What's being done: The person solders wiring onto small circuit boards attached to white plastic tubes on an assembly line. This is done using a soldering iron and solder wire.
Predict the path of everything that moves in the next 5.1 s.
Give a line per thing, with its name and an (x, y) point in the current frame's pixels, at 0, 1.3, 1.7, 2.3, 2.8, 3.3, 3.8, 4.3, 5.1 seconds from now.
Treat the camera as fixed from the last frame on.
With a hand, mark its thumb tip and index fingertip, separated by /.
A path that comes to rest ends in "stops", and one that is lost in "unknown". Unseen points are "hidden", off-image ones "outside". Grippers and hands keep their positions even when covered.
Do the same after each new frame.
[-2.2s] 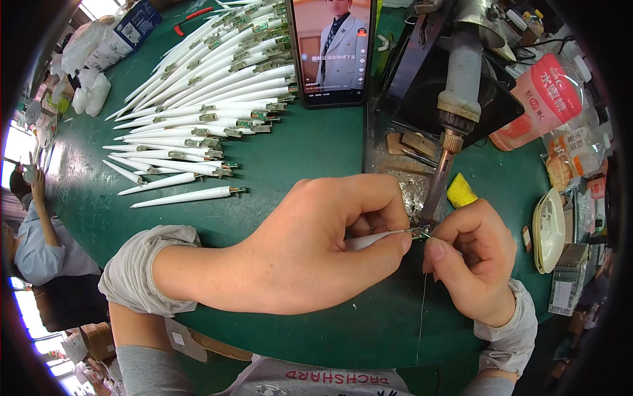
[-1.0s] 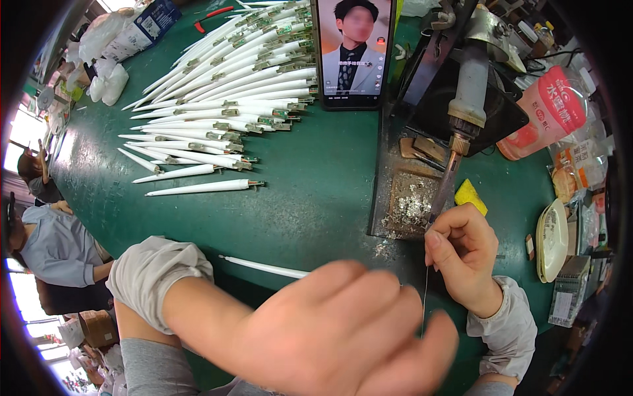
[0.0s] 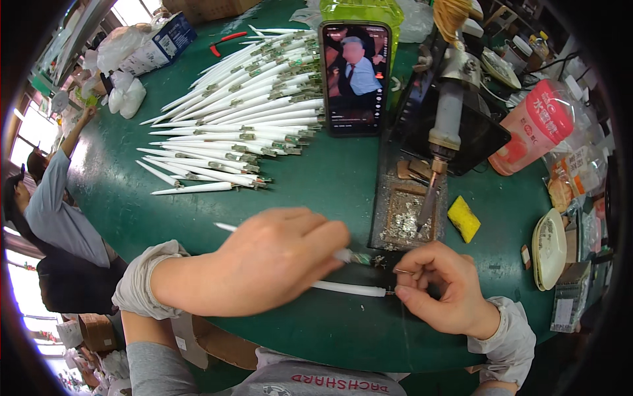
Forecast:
thin solder wire: (404, 317) (418, 310) (418, 310) (427, 297) (422, 291) (425, 288) (418, 313) (419, 309) (424, 292)
white tube with circuit board: (302, 246) (358, 272) (358, 269) (399, 236) (407, 236) (402, 236) (406, 262) (407, 258) (409, 239)
left hand: (327, 260)/(329, 246) (386, 282)/(385, 272) (386, 278)/(387, 265) (392, 249)/(388, 245) (404, 246)/(398, 242) (395, 244)/(391, 244) (399, 269)/(396, 266) (396, 269)/(397, 263) (400, 248)/(395, 246)
right hand: (398, 289)/(401, 269) (416, 282)/(412, 268) (414, 279)/(410, 261) (426, 258)/(433, 246) (430, 250)/(436, 242) (426, 252)/(437, 243) (416, 288)/(413, 270) (415, 280)/(416, 266) (429, 254)/(438, 246)

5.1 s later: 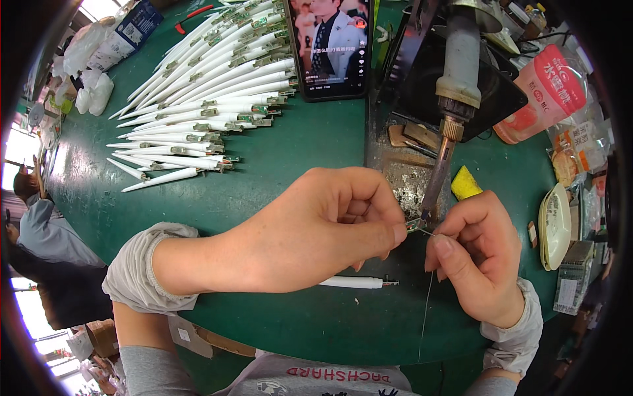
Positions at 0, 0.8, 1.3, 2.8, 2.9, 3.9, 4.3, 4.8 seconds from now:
thin solder wire: (429, 287) (435, 284) (428, 279) (392, 309) (401, 307) (406, 294) (416, 289) (417, 286)
white tube with circuit board: (410, 226) (412, 251) (337, 259) (211, 240) stops
white tube with circuit board: hidden hidden hidden (286, 242) (298, 248) (353, 253) (412, 231) (415, 228)
left hand: (399, 236)/(393, 233) (397, 261)/(394, 256) (372, 268)/(372, 258) (335, 261)/(344, 251) (358, 263)/(367, 245) (389, 267)/(385, 259) (395, 241)/(392, 237) (398, 236)/(392, 236)
right hand: (434, 241)/(444, 230) (445, 234)/(455, 222) (429, 222)/(438, 215) (400, 283)/(402, 253) (411, 277)/(411, 249) (418, 262)/(423, 237) (429, 244)/(440, 235) (432, 244)/(444, 232)

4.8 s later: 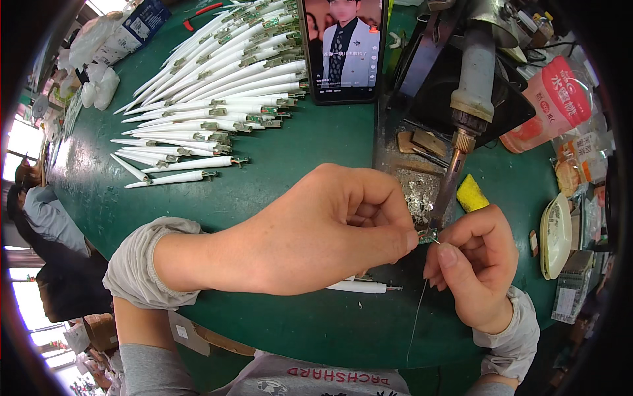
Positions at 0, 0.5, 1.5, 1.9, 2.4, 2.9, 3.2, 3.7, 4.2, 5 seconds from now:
thin solder wire: (422, 293) (429, 305) (421, 290) (418, 289) (422, 284) (422, 292) (419, 289) (416, 303) (405, 305) (407, 298)
white tube with circuit board: (423, 236) (357, 254) (415, 231) (422, 226) (387, 235) (267, 248) (283, 253) stops
white tube with circuit board: hidden hidden hidden hidden hidden hidden hidden (260, 180) (345, 258) (353, 257)
left hand: (407, 243)/(400, 242) (391, 263)/(389, 256) (405, 246)/(401, 242) (410, 239)/(405, 235) (392, 251)/(390, 245) (364, 282)/(365, 266) (257, 146)/(256, 138) (328, 215)/(336, 196) (379, 281)/(380, 260) (386, 270)/(388, 259)
right hand: (439, 252)/(450, 240) (420, 257)/(429, 235) (442, 244)/(446, 232) (441, 243)/(447, 229) (442, 238)/(448, 227) (436, 240)/(443, 234) (430, 240)/(438, 234) (416, 265)/(429, 243) (412, 273)/(419, 257) (414, 267)/(425, 249)

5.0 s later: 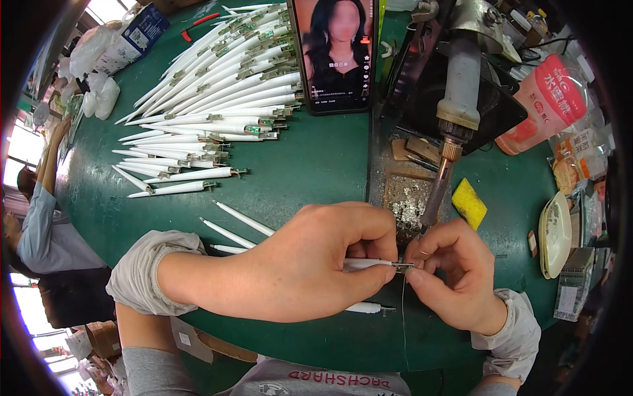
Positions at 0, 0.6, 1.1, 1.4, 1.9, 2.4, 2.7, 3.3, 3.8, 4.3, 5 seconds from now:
thin solder wire: (404, 302) (413, 298) (411, 296) (415, 298) (410, 294) (413, 289) (425, 291) (420, 292) (419, 297) (418, 298) (406, 312)
white tube with circuit board: (350, 263) (398, 241) (413, 240) (412, 245) (413, 233) (403, 233) (345, 251) (347, 261) (284, 259) (245, 230) (245, 230)
white tube with circuit board: (208, 129) (208, 129) (208, 129) (208, 129) (208, 129) (208, 129) (208, 129) (208, 129) (208, 129) (229, 162) (286, 242)
left hand: (382, 275)/(384, 264) (391, 255)/(386, 241) (396, 251)/(393, 240) (392, 254)/(393, 241) (396, 244)/(392, 235) (388, 247)/(386, 240) (383, 258)/(382, 248) (382, 270)/(387, 259) (362, 291)/(363, 274) (226, 125)/(234, 119) (348, 264)/(363, 244)
right hand: (410, 271)/(420, 253) (427, 257)/(441, 245) (433, 252)/(445, 236) (434, 255)/(448, 240) (432, 253)/(442, 235) (438, 246)/(447, 230) (441, 239)/(448, 228) (433, 240)/(440, 232) (432, 242)/(439, 234) (427, 239)/(435, 233) (408, 280)/(420, 254)

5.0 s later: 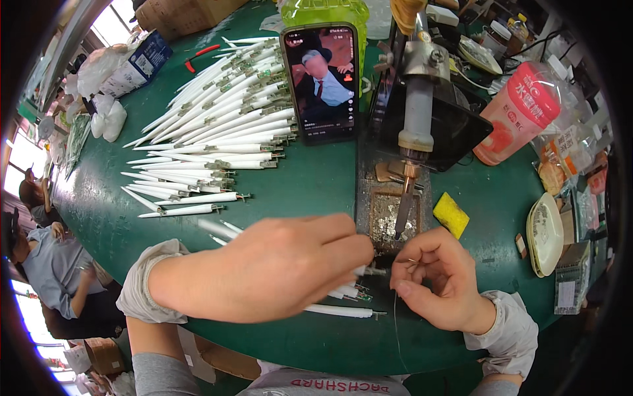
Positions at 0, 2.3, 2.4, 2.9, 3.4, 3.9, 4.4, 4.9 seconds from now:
thin solder wire: (395, 312) (407, 298) (406, 301) (400, 299) (398, 296) (399, 296) (404, 318) (403, 311)
white tube with circuit board: (287, 252) (345, 252) (343, 255) (343, 253) (389, 242) (386, 240) (392, 265) (347, 272)
left hand: (340, 270)/(352, 253) (375, 258)/(371, 254) (374, 259)/(370, 255) (375, 257)/(369, 254) (383, 255)/(376, 252) (377, 254)/(370, 253) (380, 278)/(376, 277) (377, 278)/(373, 271)
right hand: (395, 283)/(403, 260) (408, 260)/(412, 239) (407, 266)/(407, 237) (414, 259)/(418, 237) (416, 255)/(421, 243) (412, 258)/(419, 245) (405, 290)/(397, 273) (398, 273)/(400, 263)

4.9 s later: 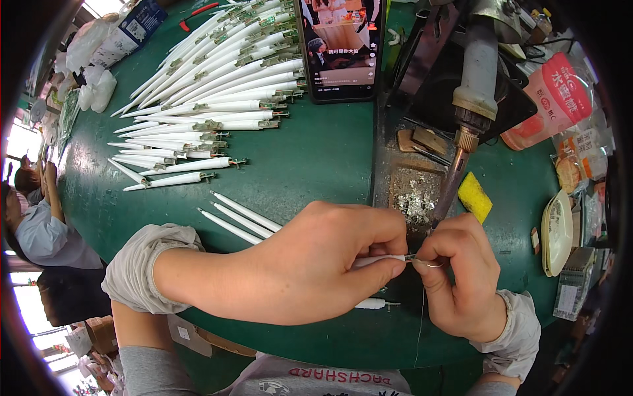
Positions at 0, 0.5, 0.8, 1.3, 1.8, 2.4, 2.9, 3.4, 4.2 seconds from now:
thin solder wire: (422, 309) (425, 304) (426, 292) (427, 293) (432, 292) (429, 292) (427, 298) (419, 302) (402, 314)
white tube with circuit board: (361, 261) (358, 245) (360, 239) (363, 240) (355, 256) (361, 267) (248, 253) stops
white tube with circuit board: (195, 165) (195, 165) (195, 165) (195, 165) (195, 165) (195, 165) (195, 165) (219, 189) (289, 250)
left hand: (395, 269)/(391, 260) (395, 254)/(389, 249) (402, 247)/(396, 240) (403, 250)/(400, 240) (392, 263)/(389, 254) (400, 275)/(398, 264) (337, 296)/(347, 279) (241, 178)/(241, 168) (355, 275)/(368, 253)
right hand: (417, 263)/(424, 254) (434, 261)/(441, 247) (442, 245)/(453, 234) (447, 247)/(460, 232) (454, 239)/(458, 228) (439, 238)/(446, 232) (439, 237)/(446, 231) (422, 247)/(433, 237) (409, 284)/(415, 258)

